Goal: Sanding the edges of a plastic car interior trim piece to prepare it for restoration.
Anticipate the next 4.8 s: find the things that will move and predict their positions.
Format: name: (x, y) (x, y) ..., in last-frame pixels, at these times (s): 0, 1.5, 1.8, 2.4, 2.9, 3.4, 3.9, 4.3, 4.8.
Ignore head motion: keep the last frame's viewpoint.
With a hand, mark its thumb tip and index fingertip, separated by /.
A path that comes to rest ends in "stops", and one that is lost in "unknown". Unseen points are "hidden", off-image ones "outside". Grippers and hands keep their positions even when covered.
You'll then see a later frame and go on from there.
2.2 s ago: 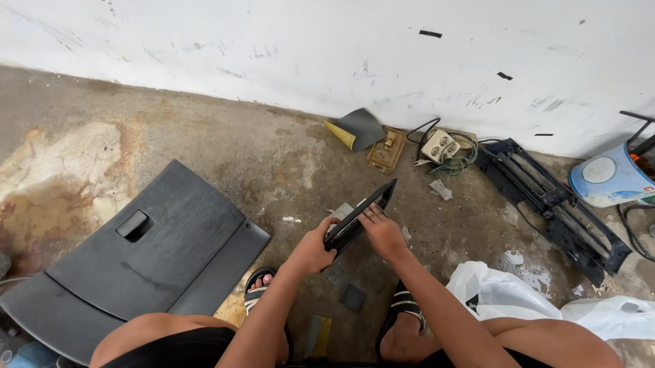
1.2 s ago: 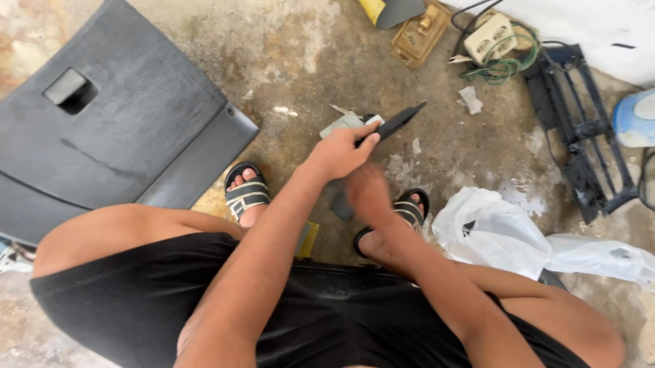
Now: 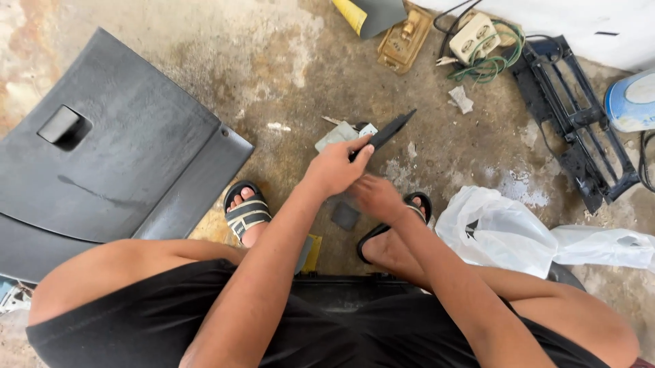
small dark sandpaper piece: hidden hidden hidden (349, 193) (347, 191) (363, 173) (351, 188) (370, 166) (371, 163)
right hand: (352, 192)/(346, 188) (348, 188)/(350, 187) (344, 186)/(342, 178) (345, 198)/(338, 176) (337, 180)/(352, 159) (349, 167)/(366, 156) (334, 175)/(347, 158) (358, 160)/(370, 154) (358, 158)/(365, 153)

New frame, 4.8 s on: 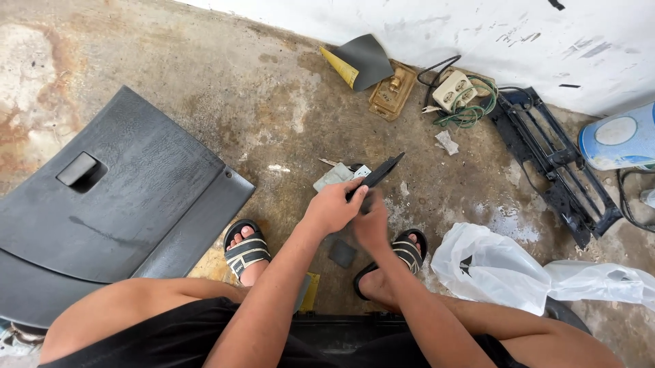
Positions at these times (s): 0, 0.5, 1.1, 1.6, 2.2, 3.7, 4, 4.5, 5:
small dark sandpaper piece: (366, 202) (354, 216) (394, 186) (366, 197) (383, 185) (384, 195) (365, 217) (391, 178) (392, 187)
left hand: (366, 190)/(363, 181) (366, 186)/(363, 178) (363, 183)/(362, 176) (362, 181)/(360, 175) (364, 188)/(371, 167) (372, 183)/(378, 175) stops
right hand: (354, 198)/(361, 193) (336, 206)/(349, 198) (393, 186)/(390, 176) (356, 216)/(353, 207) (394, 184)/(391, 179) (394, 180)/(389, 181) (364, 207)/(355, 206) (403, 179)/(401, 180) (400, 182)/(398, 183)

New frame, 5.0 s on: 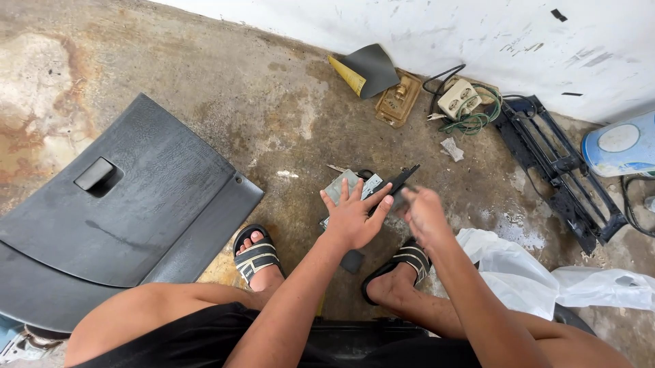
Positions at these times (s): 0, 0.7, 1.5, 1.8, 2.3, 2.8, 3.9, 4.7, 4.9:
small dark sandpaper piece: (399, 196) (396, 205) (402, 196) (398, 203) (392, 211) (387, 217) (370, 233) (397, 207) (402, 202)
right hand: (408, 192)/(405, 193) (395, 199)/(393, 197) (406, 191)/(403, 190) (400, 196)/(397, 193) (395, 200)/(394, 195) (392, 206)/(387, 204) (378, 223)/(372, 221) (406, 200)/(403, 198) (409, 196)/(406, 193)

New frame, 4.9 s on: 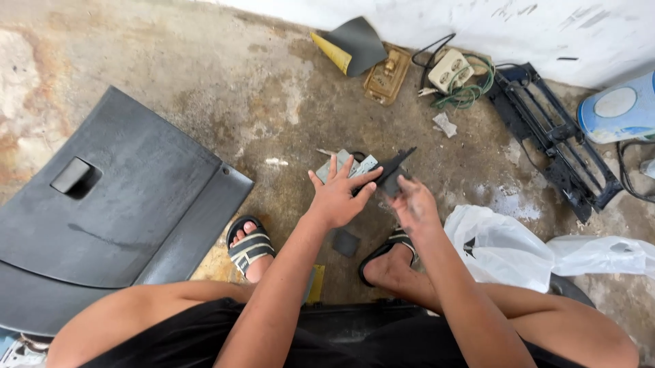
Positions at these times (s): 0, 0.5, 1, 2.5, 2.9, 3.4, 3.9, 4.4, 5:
small dark sandpaper piece: (394, 182) (358, 220) (344, 233) (346, 236) (349, 235) (341, 236) (345, 238) stops
right hand: (401, 176)/(398, 173) (357, 209)/(355, 201) (339, 227)/(328, 212) (344, 225)/(330, 214) (344, 224)/(330, 208) (338, 230)/(328, 214) (343, 231)/(329, 218) stops

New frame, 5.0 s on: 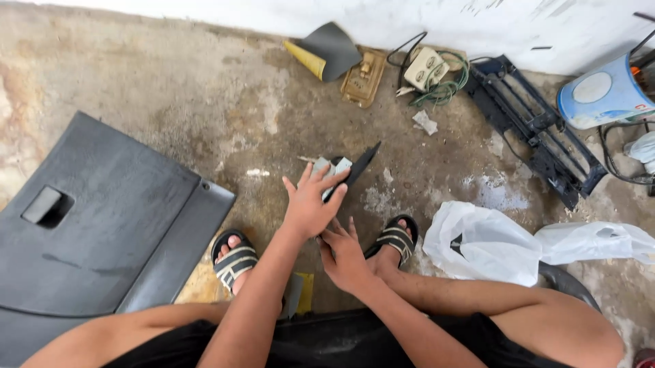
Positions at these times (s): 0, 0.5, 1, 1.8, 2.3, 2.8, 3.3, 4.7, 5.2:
black plastic trim piece: (350, 178) (350, 179) (350, 179) (348, 179) (343, 175) (338, 176) (345, 189) (354, 186) (358, 190)
small dark sandpaper piece: (327, 247) (327, 249) (324, 249) (325, 245) (321, 236) (393, 192) (383, 184) stops
left hand: (344, 185)/(351, 169) (346, 188)/(353, 173) (345, 188)/(351, 171) (345, 185)/(349, 169) (339, 179)/(343, 166) (324, 178)/(332, 163) (338, 186)/(339, 188) (351, 185)/(351, 189) (356, 194)/(354, 195)
right hand: (322, 238)/(308, 227) (320, 237)/(308, 238) (320, 240)/(307, 231) (321, 237)/(309, 234) (322, 236)/(309, 221) (398, 191)/(396, 187) (371, 180)/(383, 190) (378, 179)/(386, 203) (378, 185)/(386, 210)

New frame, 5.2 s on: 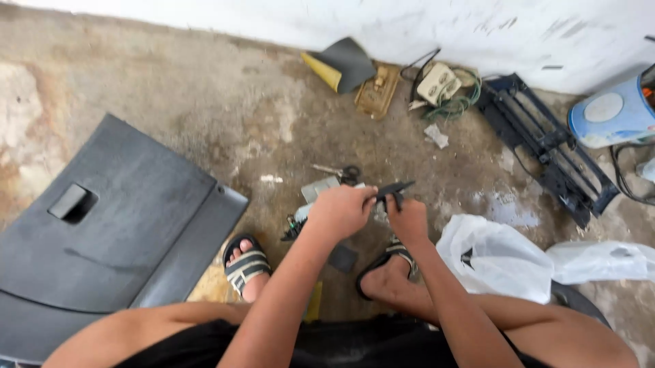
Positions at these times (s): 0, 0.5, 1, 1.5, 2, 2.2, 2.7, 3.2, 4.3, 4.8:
black plastic trim piece: (372, 198) (371, 196) (364, 190) (366, 189) (360, 189) (368, 196) (355, 217) (359, 216) (344, 217) (350, 227)
small dark sandpaper piece: (395, 199) (405, 192) (397, 193) (395, 183) (414, 179) (406, 174) (347, 249) hidden (363, 220) (355, 252)
left hand: (372, 202)/(369, 203) (368, 199)/(370, 194) (358, 186)/(362, 180) (363, 188)/(366, 183) (353, 188)/(359, 183) (365, 200)/(370, 196) (362, 194)/(366, 185) (367, 202)/(369, 193) (347, 200)/(349, 181) (352, 209)/(354, 197)
right hand: (390, 195)/(397, 220) (398, 191)/(410, 214) (392, 188)/(399, 212) (393, 176)/(405, 195) (415, 182)/(414, 187) (399, 183)/(412, 173) (350, 230)/(353, 206) (364, 215)/(376, 193) (363, 215)/(363, 208) (351, 250)/(354, 230)

